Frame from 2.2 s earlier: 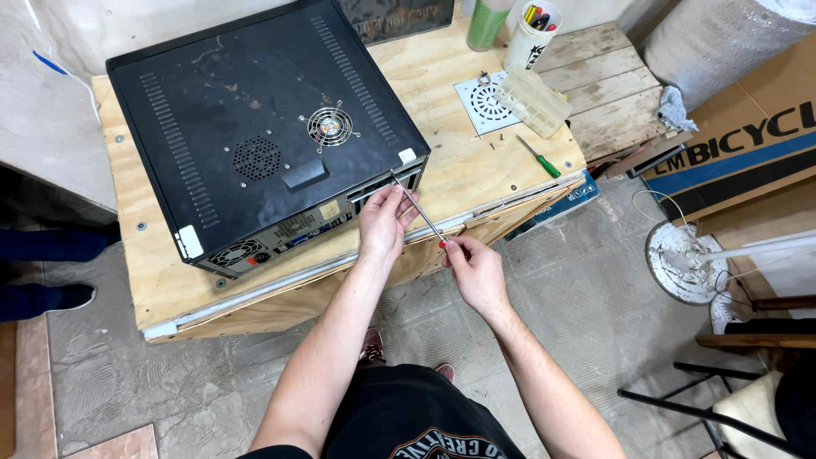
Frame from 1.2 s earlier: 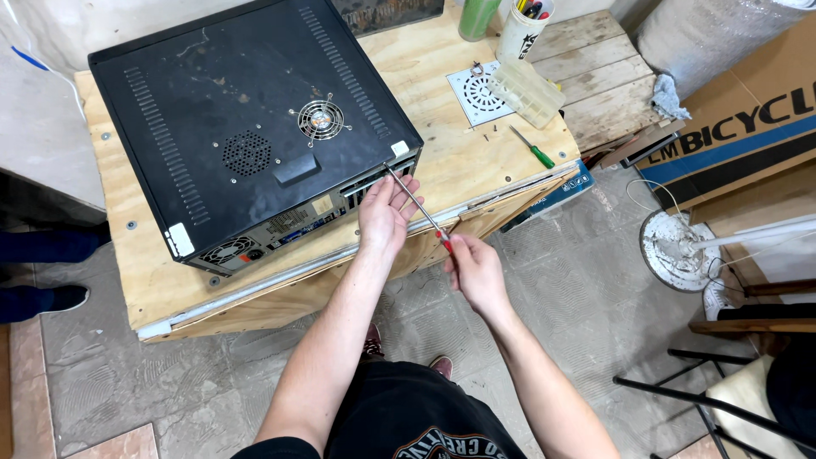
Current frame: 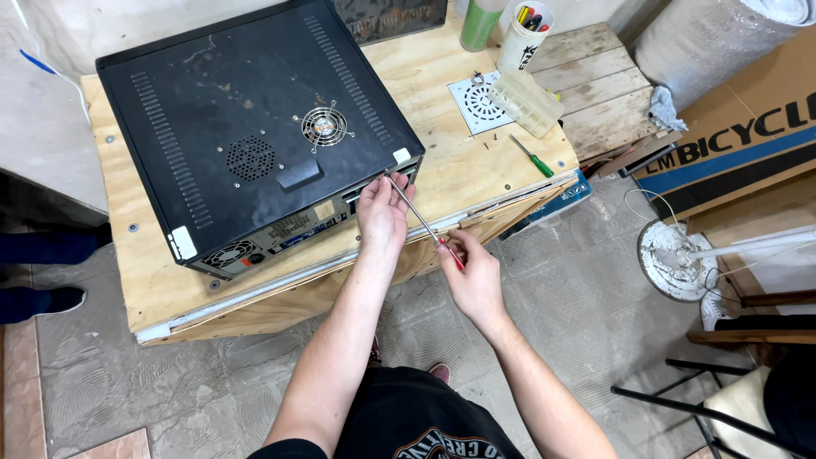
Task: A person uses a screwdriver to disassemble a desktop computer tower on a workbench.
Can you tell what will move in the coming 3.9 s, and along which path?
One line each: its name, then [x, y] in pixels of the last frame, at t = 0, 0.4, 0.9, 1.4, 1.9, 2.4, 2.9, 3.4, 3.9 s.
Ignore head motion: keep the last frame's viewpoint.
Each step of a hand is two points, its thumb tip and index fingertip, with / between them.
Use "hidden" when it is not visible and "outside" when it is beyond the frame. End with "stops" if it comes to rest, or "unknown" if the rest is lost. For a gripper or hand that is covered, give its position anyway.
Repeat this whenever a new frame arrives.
right hand: [441, 248]/[448, 233] [448, 251]/[447, 236] [450, 244]/[449, 237] [431, 255]/[432, 238] [443, 258]/[429, 246] [442, 253]/[440, 236] [437, 254]/[443, 230] [456, 246]/[443, 231] [447, 243]/[449, 229]

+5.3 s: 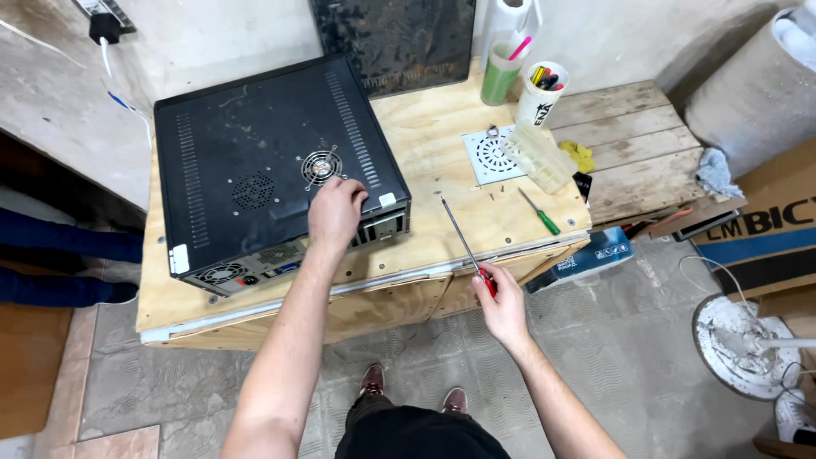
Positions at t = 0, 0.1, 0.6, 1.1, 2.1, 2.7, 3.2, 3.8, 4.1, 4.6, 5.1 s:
red-handled screwdriver: [469, 250] [480, 245] [508, 237] [463, 267] [396, 291] [378, 272] [380, 272] stops
green-handled screwdriver: [539, 212] [539, 212] [539, 212] [542, 207] [419, 210] [410, 219] stops
left hand: [366, 194]/[363, 192] [362, 193]/[360, 181] [403, 186]/[395, 169] [463, 271]/[459, 270] [396, 277]/[404, 265] [378, 271]/[374, 248] [377, 269]/[376, 247] [379, 271]/[376, 248] [382, 268]/[378, 244] stops
right hand: [479, 278]/[479, 265] [491, 273]/[491, 259] [517, 261]/[517, 246] [543, 226]/[548, 213] [425, 225]/[421, 222] [418, 226]/[411, 219] stops

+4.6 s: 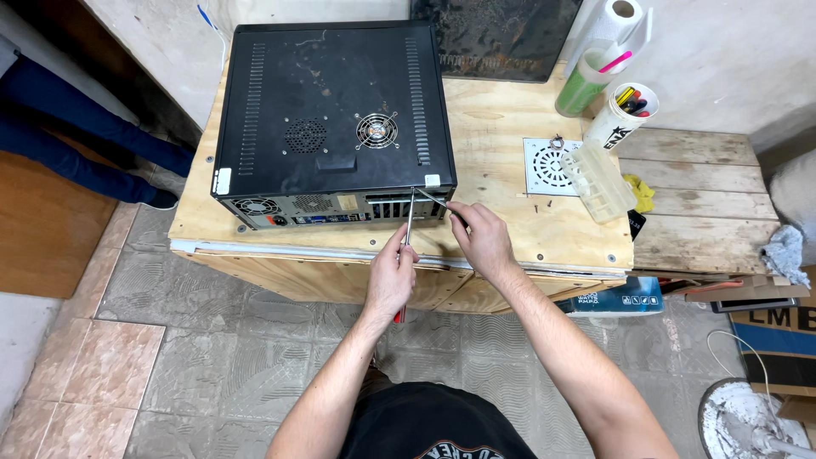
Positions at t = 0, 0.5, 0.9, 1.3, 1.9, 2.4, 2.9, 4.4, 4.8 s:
green-handled screwdriver: [446, 207] [446, 206] [447, 206] [446, 207] [430, 192] [427, 189] [429, 188] [443, 197] [443, 198]
left hand: [406, 248]/[408, 227] [407, 243]/[410, 226] [419, 234]/[418, 232] [406, 225]/[408, 220] [407, 216]/[411, 218] [412, 209]/[410, 209] [407, 207]/[415, 209] [419, 196]/[410, 192] [410, 191]/[410, 189]
right hand: [453, 216]/[447, 208] [452, 216]/[447, 208] [451, 217]/[446, 209] [450, 218]/[445, 210] [434, 203]/[434, 191] [423, 193]/[421, 180] [427, 193]/[425, 180] [448, 205]/[446, 200] [447, 205]/[446, 202]

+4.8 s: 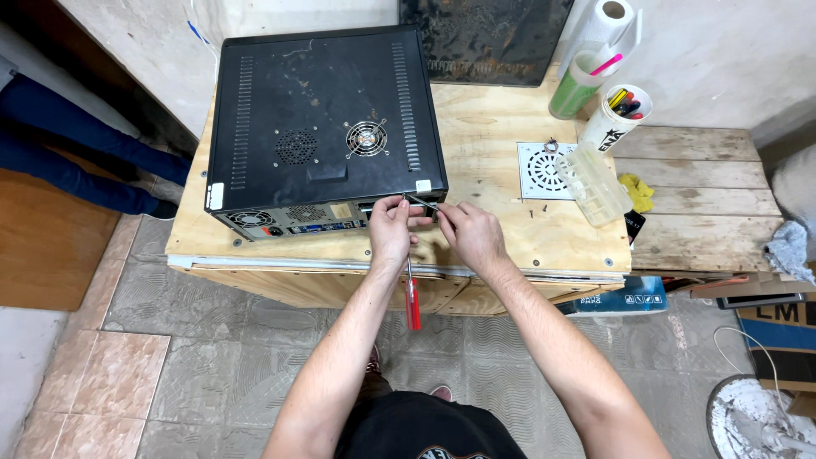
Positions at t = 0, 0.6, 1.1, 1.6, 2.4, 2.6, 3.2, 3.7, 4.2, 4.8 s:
red-handled screwdriver: [409, 265] [405, 264] [407, 263] [406, 262] [408, 264] [414, 298] [416, 330] [404, 262] stops
left hand: [403, 201]/[403, 198] [412, 205]/[402, 202] [403, 199]/[406, 200] [404, 199]/[410, 200] [399, 199]/[401, 198] [408, 230]/[407, 229] [422, 306]/[421, 284] [400, 236]/[401, 222] stops

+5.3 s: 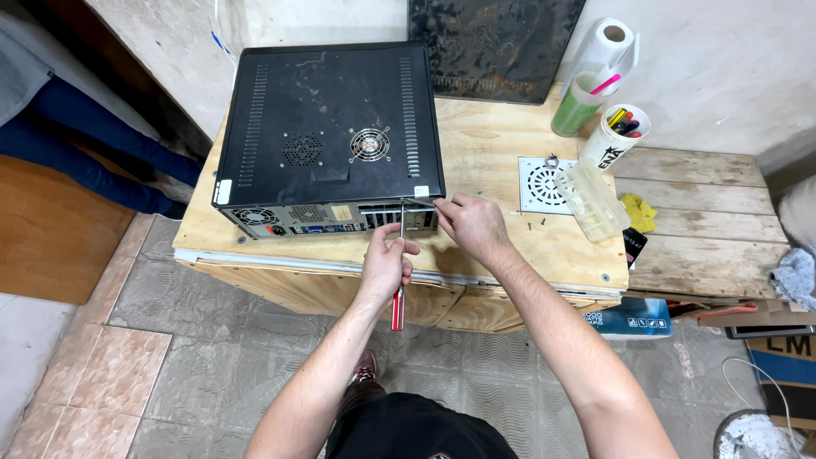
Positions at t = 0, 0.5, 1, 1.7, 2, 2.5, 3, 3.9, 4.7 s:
red-handled screwdriver: [400, 265] [400, 264] [394, 266] [397, 263] [394, 264] [395, 267] [388, 266] [348, 260] hidden
left hand: [398, 239]/[400, 227] [397, 239]/[399, 227] [401, 228]/[399, 225] [399, 219]/[407, 223] [403, 218]/[407, 221] [400, 215]/[407, 219] [393, 210]/[396, 211] [388, 219]/[390, 213] [398, 210]/[390, 213]

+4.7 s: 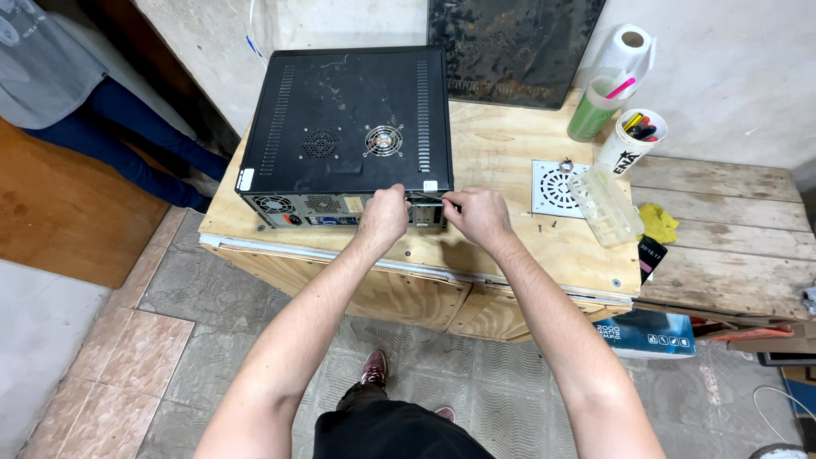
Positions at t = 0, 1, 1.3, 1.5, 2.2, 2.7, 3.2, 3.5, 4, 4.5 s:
red-handled screwdriver: hidden hidden hidden [387, 273] [454, 218] [473, 217] [460, 213] [453, 219] [451, 259] [441, 249]
green-handled screwdriver: [442, 199] [440, 201] [450, 207] [480, 210] [517, 223] stops
left hand: [407, 201]/[400, 205] [400, 206]/[404, 210] [400, 214]/[404, 215] [425, 222]/[431, 220] [419, 162]/[420, 162] [423, 169]/[417, 169] [419, 154]/[427, 155] [414, 161]/[421, 163] [416, 211]/[421, 209] [422, 201]/[428, 200]
right hand: [444, 201]/[444, 200] [438, 199]/[436, 195] [453, 212]/[453, 208] [484, 220]/[487, 212] [454, 232]/[452, 218] [479, 237]/[478, 221] [466, 233]/[463, 214] [463, 240]/[460, 222] [457, 278]/[453, 261] [443, 272]/[446, 253]

